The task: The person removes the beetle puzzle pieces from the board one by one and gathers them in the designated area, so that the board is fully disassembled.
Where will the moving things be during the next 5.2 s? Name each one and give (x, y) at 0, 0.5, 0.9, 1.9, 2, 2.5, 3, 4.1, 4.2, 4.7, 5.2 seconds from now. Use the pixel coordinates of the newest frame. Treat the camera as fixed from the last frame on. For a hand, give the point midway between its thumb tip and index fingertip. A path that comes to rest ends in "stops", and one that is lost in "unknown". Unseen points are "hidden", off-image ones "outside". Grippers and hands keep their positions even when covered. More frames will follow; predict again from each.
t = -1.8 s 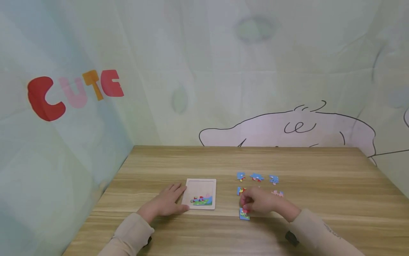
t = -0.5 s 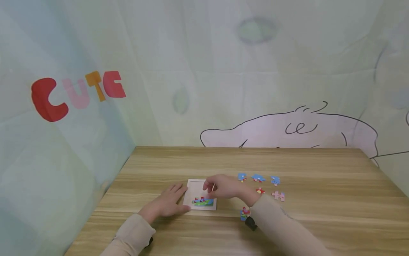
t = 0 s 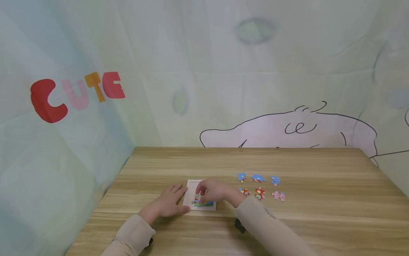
green puzzle piece with beetle feet: (197, 202) (197, 202) (198, 202) (197, 202) (197, 202) (197, 202) (202, 198) (254, 206) (255, 208) (262, 214) (263, 215)
right hand: (191, 198) (191, 201) (191, 202) (192, 200) (192, 200) (191, 198) (197, 194) (248, 201) (249, 202) (255, 208) (255, 212)

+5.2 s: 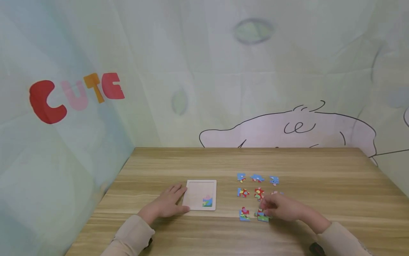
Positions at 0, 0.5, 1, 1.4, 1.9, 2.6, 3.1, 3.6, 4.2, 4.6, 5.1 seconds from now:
right hand: (255, 212) (255, 211) (254, 210) (246, 196) (224, 187) (200, 190) (197, 196) (197, 199) stops

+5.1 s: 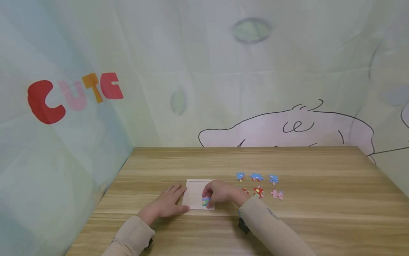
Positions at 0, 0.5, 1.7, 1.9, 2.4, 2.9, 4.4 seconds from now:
pink, blue and green corner puzzle piece: (206, 201) (206, 201) (207, 200) (210, 200) (232, 199) (258, 207) hidden
right hand: (198, 202) (198, 201) (199, 196) (202, 195) (223, 196) (248, 202) unknown

